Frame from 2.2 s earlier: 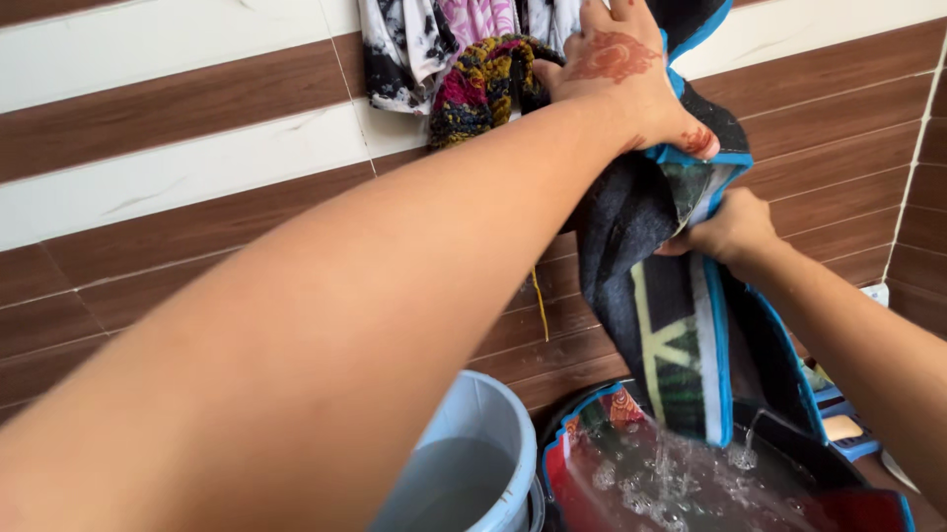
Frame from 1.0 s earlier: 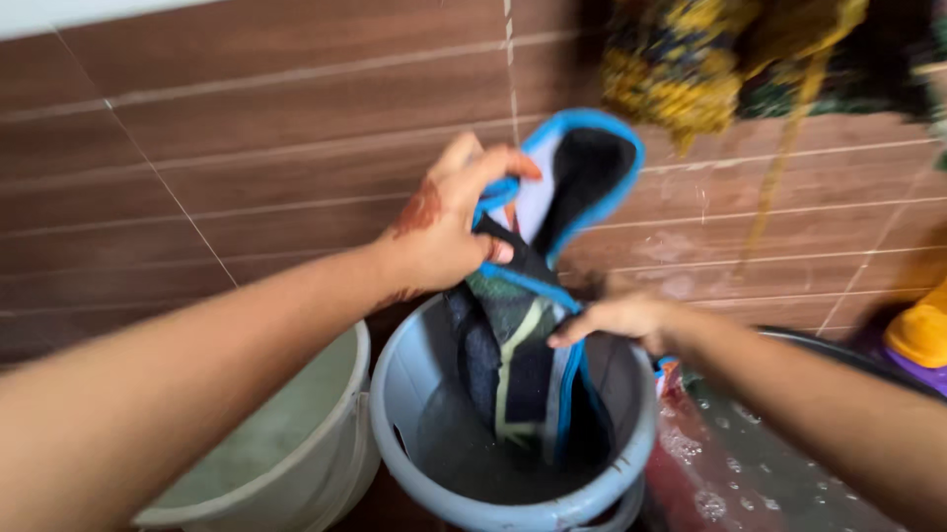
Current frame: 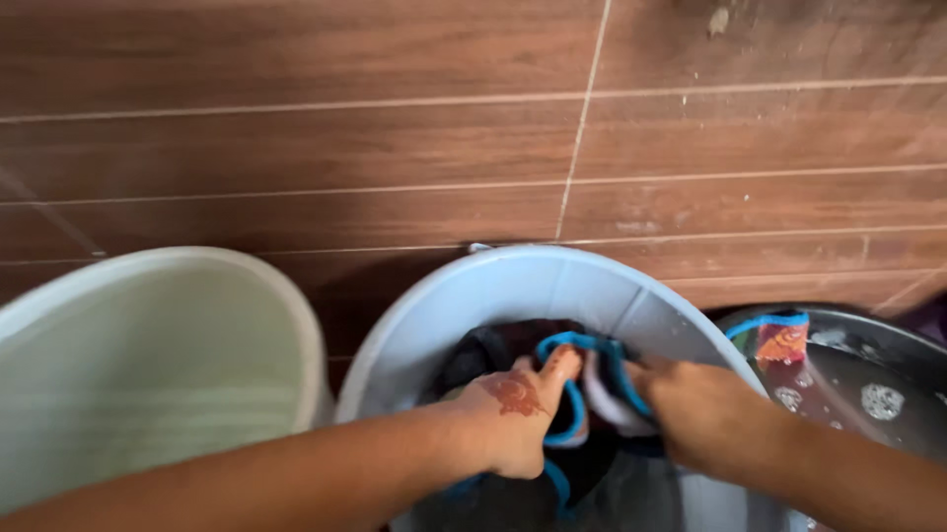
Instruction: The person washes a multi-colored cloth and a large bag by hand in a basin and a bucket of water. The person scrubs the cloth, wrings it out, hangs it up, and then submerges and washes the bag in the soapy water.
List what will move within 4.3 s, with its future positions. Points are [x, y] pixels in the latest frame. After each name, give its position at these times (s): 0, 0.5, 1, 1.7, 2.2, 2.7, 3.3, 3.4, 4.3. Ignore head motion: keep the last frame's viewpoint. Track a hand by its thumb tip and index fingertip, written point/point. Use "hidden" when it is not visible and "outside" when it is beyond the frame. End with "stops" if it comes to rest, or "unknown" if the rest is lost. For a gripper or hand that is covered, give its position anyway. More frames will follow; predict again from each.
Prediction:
dark multi-colored cloth mat with blue trim: [570, 406] [527, 408] [551, 398] [599, 295] [561, 407] [546, 436] [523, 444] [526, 473] [557, 400]
left hand: [532, 458]/[565, 341] [512, 446]/[525, 370] [533, 361]/[514, 312] [481, 135]/[480, 134] [486, 429]/[487, 420] [509, 436]/[510, 423] [484, 504]/[487, 480] [482, 490]/[484, 467] [540, 402]/[495, 303]
right hand: [673, 426]/[636, 378] [562, 455]/[555, 440] [621, 344]/[607, 291] [775, 194]/[743, 142] [580, 397]/[543, 358] [571, 432]/[531, 395] [565, 496]/[484, 431] [565, 478]/[500, 428] [632, 288]/[567, 245]

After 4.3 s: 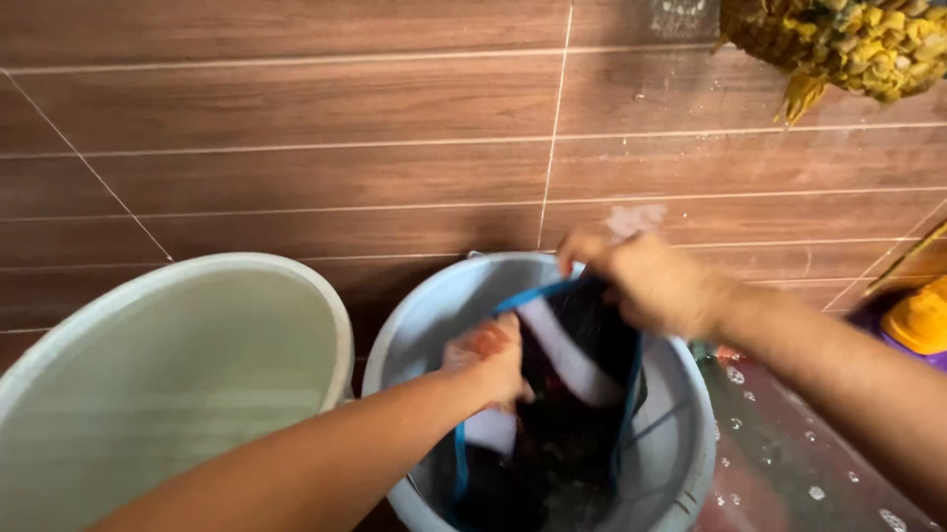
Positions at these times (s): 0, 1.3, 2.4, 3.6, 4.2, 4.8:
dark multi-colored cloth mat with blue trim: [555, 399] [512, 459] [559, 225] [523, 419] [581, 314] [580, 153]
left hand: [540, 404]/[498, 317] [480, 457]/[492, 403] [464, 13]/outside [504, 405]/[503, 387] [608, 128]/[599, 96] [620, 140]/outside
right hand: [616, 299]/[561, 263] [528, 457]/[518, 442] [758, 35]/outside [551, 388]/[523, 363] [611, 236]/[611, 166] unknown

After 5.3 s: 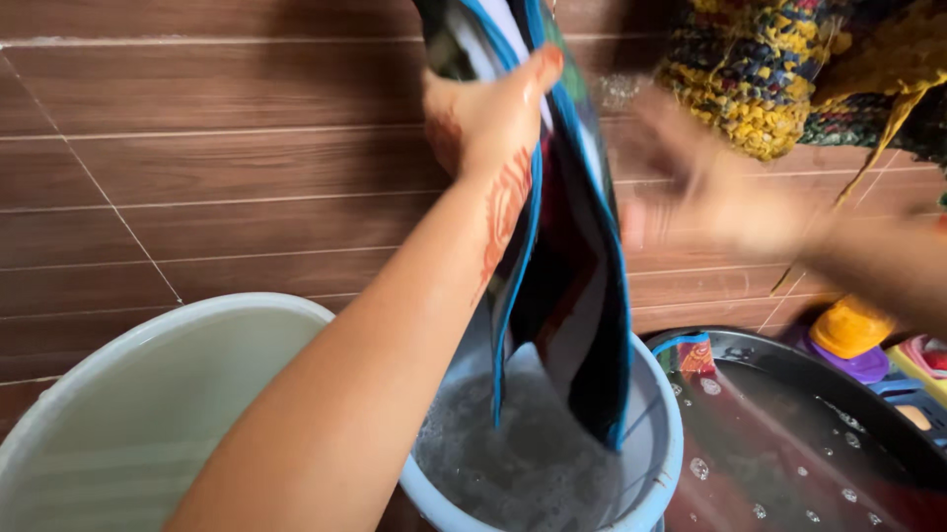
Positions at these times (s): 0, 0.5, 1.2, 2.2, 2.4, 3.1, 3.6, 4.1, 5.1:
dark multi-colored cloth mat with blue trim: [562, 192] [589, 198] [904, 187] outside outside outside outside outside outside
left hand: [561, 56]/[461, 62] [621, 52]/[541, 45] [914, 50]/[815, 25] outside outside outside outside outside outside
right hand: [619, 204]/[639, 76] [535, 287]/[640, 146] [865, 223]/outside outside outside [941, 393]/[883, 403] outside outside outside

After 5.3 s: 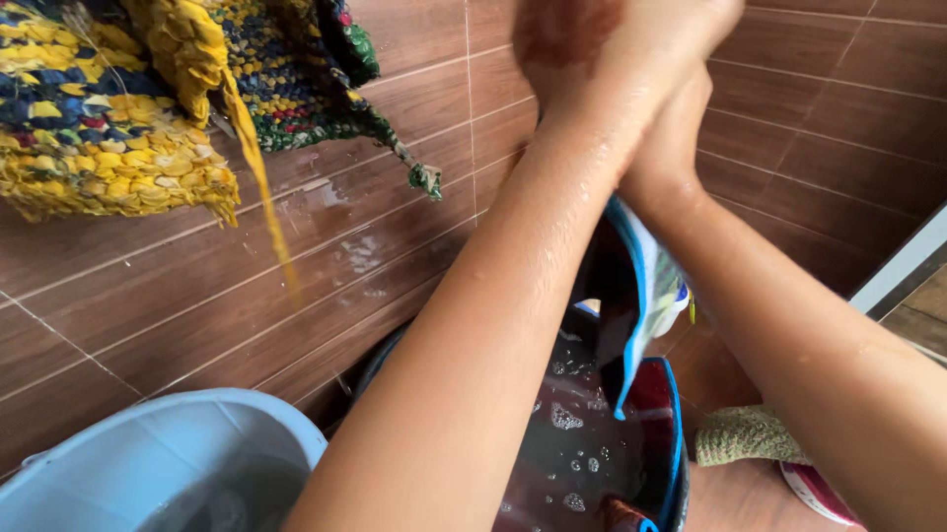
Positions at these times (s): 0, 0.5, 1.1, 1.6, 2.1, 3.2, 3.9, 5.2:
dark multi-colored cloth mat with blue trim: [621, 236] [606, 203] [585, 182] [556, 201] [563, 199] [556, 229] [550, 254] [540, 234]
left hand: outside [695, 5]/outside [612, 195]/[514, 91] [557, 126]/[472, 90] [576, 123]/[522, 120] [612, 209]/[707, 179] [603, 242]/[600, 239] [607, 220]/[605, 215]
right hand: [597, 49]/[620, 35] [574, 52]/outside [582, 46]/outside [605, 254]/[609, 156] [589, 244]/[598, 208] [590, 227]/[604, 209] [727, 203]/[708, 217] [630, 292]/[619, 302]

